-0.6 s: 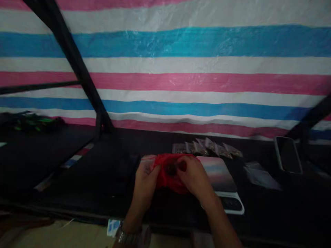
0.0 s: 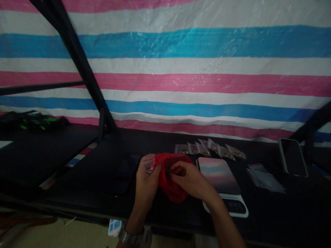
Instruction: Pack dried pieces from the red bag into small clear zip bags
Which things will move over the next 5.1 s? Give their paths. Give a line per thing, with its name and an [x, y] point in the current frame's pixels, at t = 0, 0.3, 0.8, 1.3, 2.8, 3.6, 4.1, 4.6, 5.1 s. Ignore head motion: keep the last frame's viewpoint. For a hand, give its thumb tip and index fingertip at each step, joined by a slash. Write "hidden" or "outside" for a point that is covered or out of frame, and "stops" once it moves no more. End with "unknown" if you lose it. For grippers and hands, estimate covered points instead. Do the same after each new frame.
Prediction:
red plastic bag: [172, 176] [171, 177] [168, 174] [169, 175] [166, 174] [164, 169] [164, 174] [167, 174] [167, 174]
small clear zip bag: [149, 165] [143, 165] [125, 170] hidden [132, 176] [145, 172] [140, 171] [159, 175] [156, 176]
small clear scoop cup: [171, 172] [170, 170] [173, 161] [176, 160] [170, 168] [169, 169] [167, 171] [169, 164] [161, 164]
left hand: [162, 160]/[157, 157] [152, 158]/[146, 154] [134, 165]/[136, 156] unknown
right hand: [172, 176]/[169, 173] [174, 168]/[173, 165] [176, 160]/[176, 157] [179, 160]/[178, 157] [177, 171]/[170, 169] [174, 171]/[170, 167] [167, 176]/[164, 171] [172, 164]/[170, 160] [168, 172]/[158, 158]

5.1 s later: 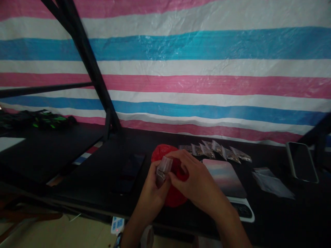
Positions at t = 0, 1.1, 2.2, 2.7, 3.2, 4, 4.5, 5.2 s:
red plastic bag: [171, 175] [170, 173] [176, 170] [176, 170] [176, 170] [178, 168] [179, 171] [178, 168]
small clear zip bag: [161, 176] [146, 175] [166, 175] [161, 174] [160, 176] [151, 174] [153, 176] [154, 177]
small clear scoop cup: [166, 165] [166, 175] [170, 166] [165, 165] [175, 168] [173, 168] [171, 169] [169, 171]
left hand: [173, 172]/[168, 165] [157, 174]/[150, 172] [173, 176]/[169, 165] [169, 172]/[166, 163] [170, 174]/[162, 169] [158, 175]/[153, 167] [160, 179]/[154, 172] [160, 181]/[156, 172]
right hand: [173, 173]/[163, 159] [171, 177]/[168, 172] [175, 167]/[173, 163] [171, 170]/[162, 162] [183, 169]/[180, 164] [178, 169]/[178, 166] [177, 190]/[171, 184] [173, 175]/[169, 172]

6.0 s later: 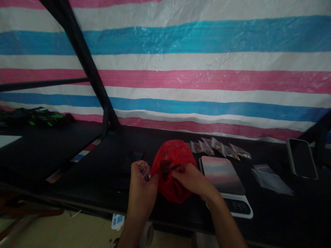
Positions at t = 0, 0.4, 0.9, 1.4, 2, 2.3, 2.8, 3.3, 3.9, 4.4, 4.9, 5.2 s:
red plastic bag: [173, 169] [174, 168] [174, 168] [174, 168] [173, 164] [169, 163] [169, 163] [174, 167] [178, 163] [173, 167] stops
small clear zip bag: [145, 172] [155, 171] [161, 170] [157, 169] [150, 174] [146, 174] [139, 173] [143, 172] [151, 173] [148, 172] [145, 170] [150, 171]
small clear scoop cup: [168, 172] [169, 161] [168, 163] [172, 152] [170, 163] [165, 162] [168, 163] [171, 164] [177, 161] [174, 165] [176, 161] [165, 161]
left hand: [156, 170]/[146, 165] [167, 167]/[159, 160] [167, 170]/[162, 161] [162, 165]/[156, 160] [156, 180]/[151, 168] [155, 176]/[149, 167] [155, 168]/[143, 165] [157, 170]/[146, 164] [164, 174]/[156, 166] [162, 173]/[152, 166] [158, 164]/[149, 158] [162, 163]/[152, 160]
right hand: [171, 174]/[168, 175] [172, 161]/[171, 157] [171, 169]/[166, 164] [176, 162]/[170, 156] [175, 167]/[170, 162] [168, 168]/[164, 161] [170, 172]/[166, 166] [174, 165]/[173, 162] [183, 166]/[179, 160] [173, 169]/[171, 166] [180, 161]/[177, 160] [170, 163]/[168, 157]

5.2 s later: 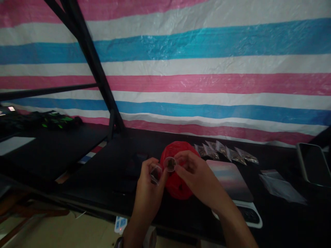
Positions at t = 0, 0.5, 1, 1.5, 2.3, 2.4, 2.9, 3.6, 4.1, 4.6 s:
small clear zip bag: [155, 174] [155, 175] [150, 174] [198, 157] [226, 178] [226, 178] [226, 178] [226, 178] [224, 177] [200, 168]
small clear scoop cup: [170, 164] [159, 164] [174, 169] hidden hidden hidden hidden hidden hidden [178, 175]
left hand: [166, 166]/[157, 163] [164, 171]/[154, 163] [159, 184]/[143, 164] [172, 177]/[168, 153] [171, 192]/[186, 178] [167, 189]/[184, 184] [165, 183]/[175, 178] [157, 173]/[167, 168] [167, 177]/[176, 178] [193, 197]/[208, 176]
right hand: [175, 166]/[173, 160] [166, 172]/[157, 161] [177, 170]/[172, 165] [207, 151]/[205, 157] [193, 167]/[187, 155] [192, 165]/[185, 157] [192, 175]/[178, 163] [241, 154]/[237, 151] [222, 164]/[221, 159] [200, 155]/[198, 148]

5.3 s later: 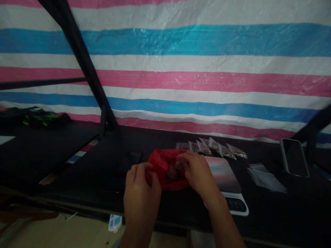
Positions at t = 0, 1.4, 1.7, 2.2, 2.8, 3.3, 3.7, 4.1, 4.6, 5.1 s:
small clear zip bag: [179, 167] [185, 159] [209, 161] [219, 167] [219, 167] [219, 167] [221, 162] [182, 159] [184, 160] [217, 160]
left hand: [152, 172]/[156, 169] [168, 172]/[167, 163] [166, 171]/[165, 162] [159, 167]/[157, 164] [159, 164]/[150, 158] [158, 164]/[147, 156] [164, 166]/[152, 155] [161, 167]/[150, 156] stops
right hand: [185, 160]/[175, 159] [191, 164]/[184, 148] [211, 165]/[209, 148] [223, 169]/[220, 155] [220, 171]/[217, 155] [221, 173]/[218, 156] [217, 163]/[216, 151] [189, 159]/[178, 151] [188, 162]/[179, 150] [214, 161]/[214, 149]

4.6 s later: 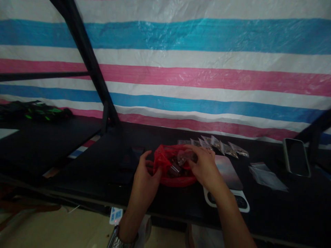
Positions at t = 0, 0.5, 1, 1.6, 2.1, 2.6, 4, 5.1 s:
small clear zip bag: [186, 157] [219, 157] [221, 166] [220, 165] [221, 163] [165, 161] [156, 163] [144, 163]
small clear scoop cup: [175, 169] [175, 169] [175, 169] [175, 169] [175, 169] hidden [178, 160] [174, 165]
left hand: [161, 164]/[151, 152] [162, 163]/[150, 151] [165, 161]/[153, 151] [155, 160]/[150, 151] [153, 161]/[149, 155] [181, 160]/[171, 154] [163, 165]/[162, 161] [154, 160]/[149, 159]
right hand: [190, 158]/[181, 147] [217, 158]/[217, 147] [244, 149]/[241, 143] [224, 161]/[221, 153] [224, 163]/[220, 155] [177, 163]/[172, 157] [183, 162]/[178, 154] [179, 169]/[174, 162]

